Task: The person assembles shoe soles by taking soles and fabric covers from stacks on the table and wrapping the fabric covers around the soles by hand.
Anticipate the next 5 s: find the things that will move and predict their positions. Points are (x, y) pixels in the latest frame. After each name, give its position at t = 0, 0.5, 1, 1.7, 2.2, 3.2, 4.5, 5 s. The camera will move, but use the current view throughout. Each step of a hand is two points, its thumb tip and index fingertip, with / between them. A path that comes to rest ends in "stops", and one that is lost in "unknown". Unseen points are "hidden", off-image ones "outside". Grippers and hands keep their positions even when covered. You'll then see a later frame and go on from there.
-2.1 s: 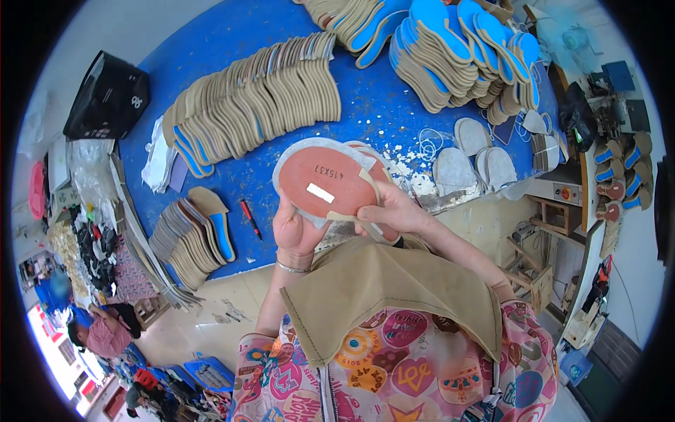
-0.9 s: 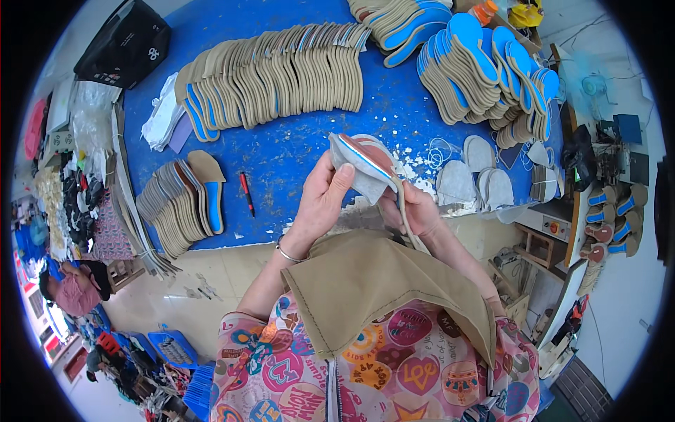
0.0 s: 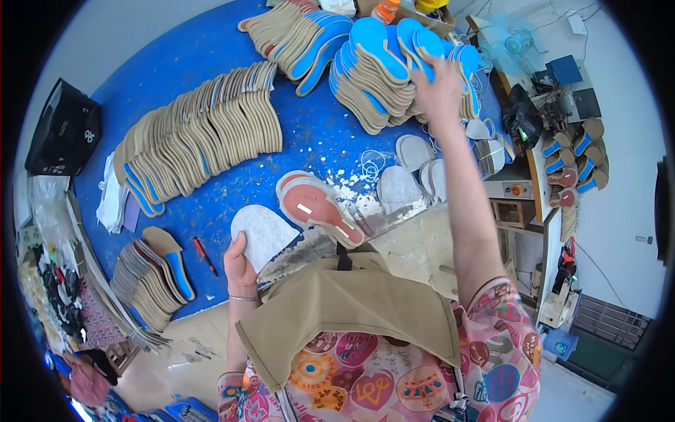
bunch of grey fabric toe covers: (263, 233) (265, 223) (267, 214) (246, 196) (254, 195) (273, 219) (289, 216) (244, 219)
red and blue sole with tan trim: (430, 49) (433, 47) (443, 72) (282, 230) (281, 237) (280, 228) (307, 228) (324, 216)
left hand: (237, 234)/(251, 218) (239, 226)/(252, 208) (245, 218)/(259, 200) (225, 229)/(249, 202) (228, 231)/(249, 206) (266, 213)/(274, 193) (276, 214)/(283, 203) (235, 221)/(238, 204)
right hand: (414, 78)/(427, 64) (434, 69)/(441, 63) (447, 70)/(452, 59) (310, 240)/(299, 232) (309, 248)/(298, 240) (330, 206)/(315, 213) (338, 209)/(327, 232) (361, 196)/(352, 220)

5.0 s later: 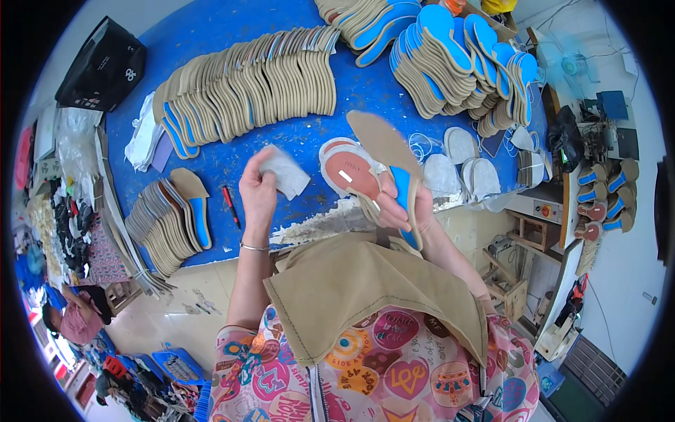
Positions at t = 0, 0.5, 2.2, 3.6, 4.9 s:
bunch of grey fabric toe covers: (284, 172) (322, 188) (314, 153) (314, 156) (314, 170)
red and blue sole with tan trim: (392, 169) (362, 174) (353, 182) (355, 180) (352, 192)
left hand: (274, 173)/(280, 156) (320, 172)/(320, 170) (331, 165)/(329, 158) (326, 172)/(322, 168) (329, 183)/(329, 182)
right hand: (412, 171)/(398, 192) (391, 190)/(371, 180) (360, 164)/(354, 192) (364, 165)/(357, 193) (343, 184)/(340, 177)

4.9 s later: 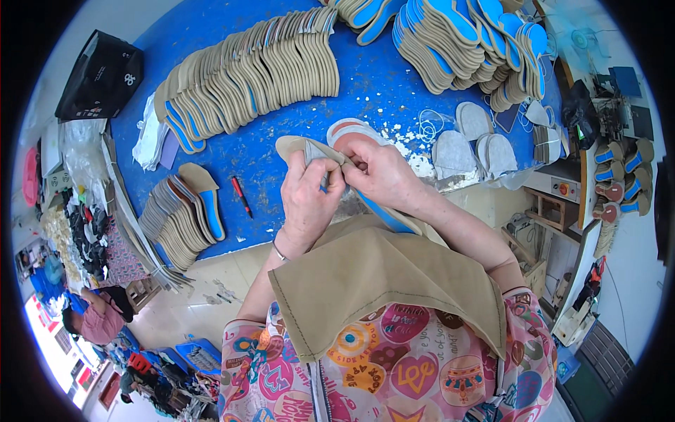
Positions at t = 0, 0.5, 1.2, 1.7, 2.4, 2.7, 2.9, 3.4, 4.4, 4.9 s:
bunch of grey fabric toe covers: (316, 156) (309, 167) (326, 157) (324, 162) (308, 177) (330, 159) (343, 160) (320, 141) (294, 113) (298, 112)
red and blue sole with tan trim: (353, 177) (367, 170) (364, 168) (378, 178) (364, 155) stops
red and blue sole with tan trim: hidden hidden hidden hidden hidden hidden hidden (501, 21) (329, 156) (325, 157)
left hand: (333, 169)/(333, 168) (309, 188)/(308, 186) (358, 176)/(350, 166) (333, 187)/(331, 180) (302, 197)/(305, 182) (294, 181)/(305, 153) (327, 171)/(332, 148) (309, 156)/(319, 132) (270, 157)/(300, 129) (264, 158)/(292, 129)
right hand: (348, 169)/(345, 161) (370, 155)/(362, 151) (370, 174)/(368, 163) (388, 162)/(384, 156) (356, 166)/(349, 158) (350, 164)/(341, 150) (361, 153)/(357, 138) (514, 37)/(517, 31) (366, 167)/(348, 167) (358, 165)/(342, 172)

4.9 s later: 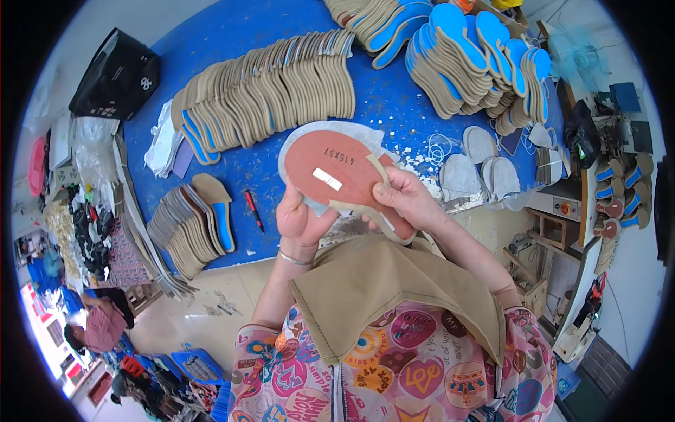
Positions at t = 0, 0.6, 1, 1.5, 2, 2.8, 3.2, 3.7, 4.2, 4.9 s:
bunch of grey fabric toe covers: (322, 132) (327, 136) (319, 170) (336, 163) (294, 171) (331, 181) (329, 183) (316, 173) (290, 160) (300, 164)
red and blue sole with tan trim: (346, 176) (352, 176) (358, 169) (385, 158) (398, 147) (393, 167) stops
red and blue sole with tan trim: (456, 32) (456, 32) (456, 32) (456, 32) (456, 32) (456, 32) (454, 28) (467, 23) (345, 165) (352, 185)
left hand: (287, 174)/(316, 148) (294, 173)/(328, 149) (302, 170)/(334, 144) (328, 166)/(338, 154) (284, 176)/(269, 155) (293, 173)/(317, 158) (295, 178)/(317, 164) (284, 175)/(305, 157) (267, 164)/(304, 139) (276, 172)/(315, 151)
right hand: (377, 185)/(361, 191) (380, 186)/(371, 191) (387, 170)/(369, 179) (399, 163)/(385, 185) (421, 152)/(403, 163) (481, 44)/(489, 41) (461, 45)/(467, 39) (480, 36)/(477, 26) (372, 184)/(364, 185) (382, 196)/(378, 203)

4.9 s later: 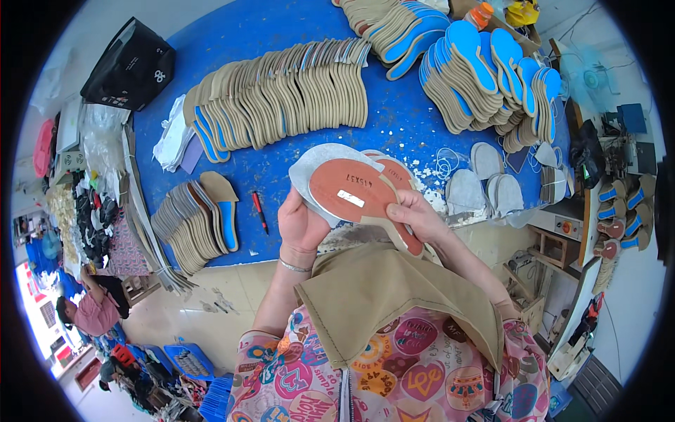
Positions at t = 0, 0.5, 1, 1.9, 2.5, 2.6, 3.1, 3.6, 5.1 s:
bunch of grey fabric toe covers: (311, 171) (327, 173) (315, 173) (326, 155) (320, 151) (317, 152) (324, 173) (321, 184) (348, 194)
red and blue sole with tan trim: (361, 195) (400, 178) (376, 180) (352, 200) (350, 191) (347, 191) (371, 181) (437, 174) (405, 199)
left hand: (287, 177)/(327, 159) (281, 172)/(317, 152) (293, 175)/(319, 157) (289, 193)/(316, 170) (291, 186)/(324, 164) (291, 186)/(324, 165) (338, 190)/(345, 177) (308, 194)/(313, 176) (326, 188)/(338, 176)
right hand: (389, 208)/(384, 214) (416, 200)/(399, 203) (404, 205)/(395, 206) (372, 220)/(371, 216) (375, 211)/(371, 207) (373, 210)/(370, 206) (393, 194)/(382, 197) (445, 182)/(435, 201) (539, 94)/(548, 91)

